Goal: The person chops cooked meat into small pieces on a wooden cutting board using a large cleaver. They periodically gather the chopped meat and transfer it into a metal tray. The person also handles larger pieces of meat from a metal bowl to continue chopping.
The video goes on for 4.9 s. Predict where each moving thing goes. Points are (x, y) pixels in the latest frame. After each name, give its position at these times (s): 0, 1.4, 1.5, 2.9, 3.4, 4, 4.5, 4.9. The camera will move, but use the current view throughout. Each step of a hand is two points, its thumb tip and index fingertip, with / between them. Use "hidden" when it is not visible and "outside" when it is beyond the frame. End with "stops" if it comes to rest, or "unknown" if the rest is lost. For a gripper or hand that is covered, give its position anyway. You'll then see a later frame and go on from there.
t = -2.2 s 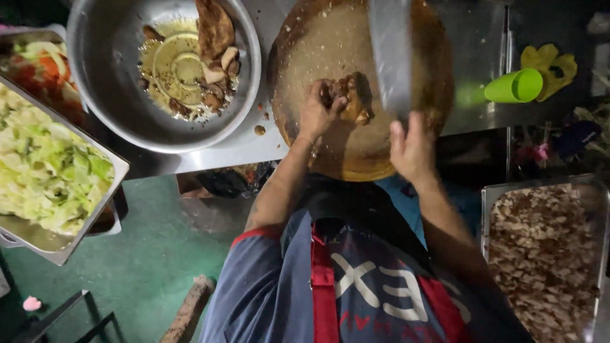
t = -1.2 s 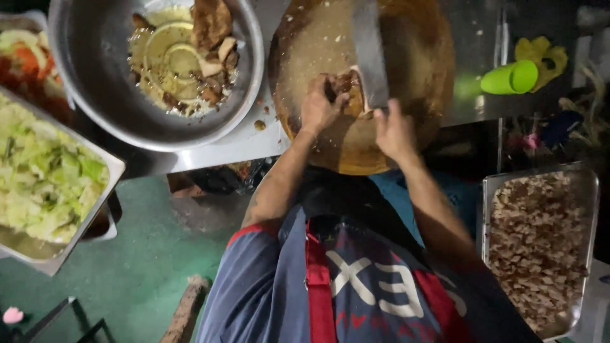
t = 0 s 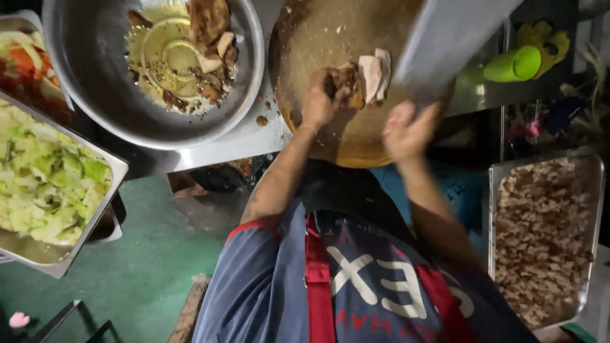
large steel cleaver: (443, 43) (446, 48) (352, 78) (370, 76) (379, 74) (373, 56) (399, 47) (395, 44)
portion of cooked meat with browned skin: (362, 81) (360, 80) (362, 80) (386, 72) (364, 81) (369, 81) (359, 80) (356, 81)
left hand: (347, 88)/(334, 74) (340, 92)/(330, 80) (340, 92)/(330, 81) (353, 77)/(350, 65) (356, 76)/(351, 68) (358, 76)/(349, 73) (338, 86)/(330, 81) (337, 88)/(333, 85)
right hand: (378, 116)/(383, 110) (393, 110)/(393, 106) (366, 117)/(367, 118) (379, 121)/(386, 117) (384, 120)/(389, 122) (381, 108)/(388, 104) (385, 104)/(393, 97) (381, 100)/(385, 95)

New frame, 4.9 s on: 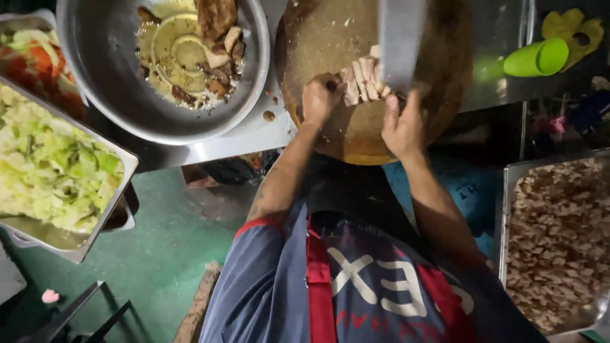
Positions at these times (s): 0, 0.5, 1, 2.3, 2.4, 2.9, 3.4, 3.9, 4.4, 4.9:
large steel cleaver: (401, 43) (349, 72) (351, 66) (431, 44) (390, 55) (386, 50) (398, 45) (397, 63) (435, 41) (379, 59)
portion of cooked meat with browned skin: (362, 80) (377, 74) (378, 72) (377, 72) (378, 71) (373, 73) (376, 71) (377, 78) (379, 71) (379, 70)
left hand: (343, 87)/(339, 84) (338, 86)/(338, 86) (337, 86)/(337, 88) (349, 88)/(339, 86) (355, 87)/(341, 81) (357, 87)/(342, 76) (354, 88)/(342, 82) stops
right hand: (386, 101)/(391, 95) (366, 104)/(377, 92) (364, 107)/(372, 97) (407, 98)/(416, 94) (396, 99)/(404, 99) (392, 95)/(400, 94) (390, 98)/(399, 92) (404, 103)/(413, 99) (417, 95)/(423, 93) (384, 103)/(393, 102)

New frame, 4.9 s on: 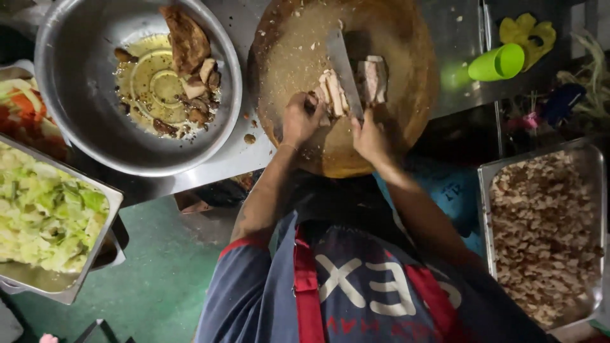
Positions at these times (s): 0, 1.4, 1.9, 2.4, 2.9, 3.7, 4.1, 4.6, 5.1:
large steel cleaver: (345, 78) (360, 72) (390, 58) (377, 63) (394, 53) (408, 54) (393, 62) (389, 56) (383, 57)
right hand: (355, 119)/(364, 117) (372, 114)/(380, 108) (385, 108)/(392, 107) (393, 104)/(399, 103) (400, 101)/(408, 93) (402, 107)/(408, 102) (405, 104)/(404, 101) (402, 99)/(405, 101) (391, 103)/(401, 99)

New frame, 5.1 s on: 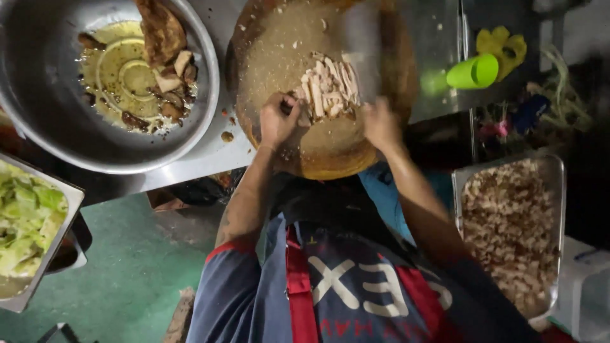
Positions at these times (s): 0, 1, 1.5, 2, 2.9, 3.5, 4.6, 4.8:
large steel cleaver: (364, 59) (359, 73) (370, 60) (388, 53) (348, 74) (369, 60) (318, 72) (295, 87)
portion of cooked meat with browned skin: (328, 89) (334, 89) (331, 88) (325, 90) (320, 91) (323, 91) (308, 95) (315, 93)
left hand: (300, 105)/(291, 106) (329, 92)/(320, 76) (308, 91)/(299, 78) (292, 115)/(277, 106) (301, 121)/(286, 99) (302, 118)/(288, 99) (289, 122)/(281, 106) (288, 124)/(281, 107)
right hand: (372, 106)/(382, 102) (372, 110)/(382, 104) (373, 106)/(382, 102) (389, 100)/(397, 100) (352, 117)/(360, 114) (365, 108)/(370, 105) (318, 121)/(325, 119) (308, 125)/(317, 118)

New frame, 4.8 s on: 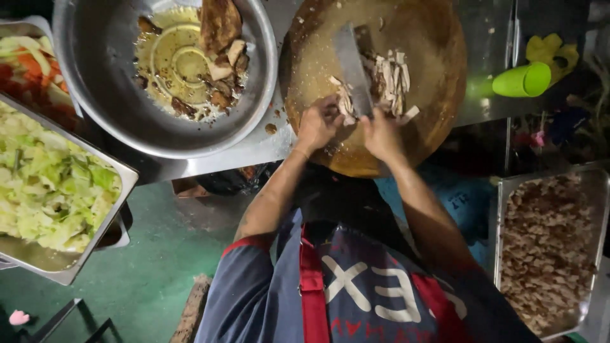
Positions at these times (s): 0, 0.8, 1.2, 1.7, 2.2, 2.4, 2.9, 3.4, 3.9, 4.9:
large steel cleaver: (354, 76) (378, 66) (372, 70) (384, 71) (432, 80) (442, 85) (442, 85) (441, 69) (413, 64) (399, 67)
portion of cooked meat with browned skin: (376, 84) (366, 85) (367, 85) (369, 90) (381, 92) (383, 82) (378, 75) (369, 79) (367, 87) (364, 89)
left hand: (344, 114)/(338, 96) (345, 117)/(337, 101) (344, 115)/(334, 97) (329, 103)/(348, 76) (367, 124)/(398, 70) (379, 106)/(385, 62) (402, 97)/(418, 72) (401, 98)/(395, 63) (401, 97)/(394, 77) (377, 98)/(379, 81)
right hand: (363, 116)/(371, 110) (382, 112)/(388, 111) (383, 110)/(384, 108) (391, 119)/(395, 119) (428, 122)/(427, 122) (430, 126)/(427, 132) (428, 127)/(428, 132) (434, 118)/(443, 112) (421, 106)/(428, 102) (411, 104)/(419, 104)

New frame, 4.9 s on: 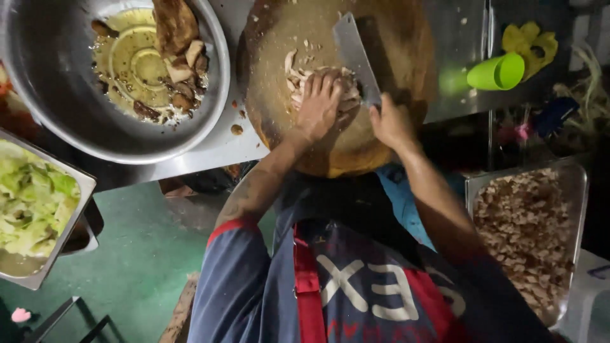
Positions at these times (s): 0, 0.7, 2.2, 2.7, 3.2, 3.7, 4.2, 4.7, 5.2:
large steel cleaver: (358, 64) (357, 60) (340, 62) (358, 63) (356, 49) (347, 48) (345, 48) (323, 59) (327, 47)
portion of cooked meat with browned skin: (323, 88) (323, 78) (325, 81) (330, 80) (328, 84) (326, 76) (321, 78) (324, 74) (316, 84)
left hand: (335, 97)/(338, 79) (352, 105)/(345, 86) (332, 96)/(327, 95) (339, 102)/(325, 61) (344, 118)/(332, 67) (332, 87)/(316, 55) (328, 86)/(327, 79) (327, 95)/(327, 90) (319, 91)/(314, 84)
right hand: (372, 102)/(382, 101) (366, 103)/(376, 99) (353, 105)/(363, 102) (370, 107)/(377, 99) (365, 98)/(375, 93) (363, 96)/(372, 86) (360, 104)/(369, 93) (343, 107)/(350, 99) (347, 103)/(354, 92)

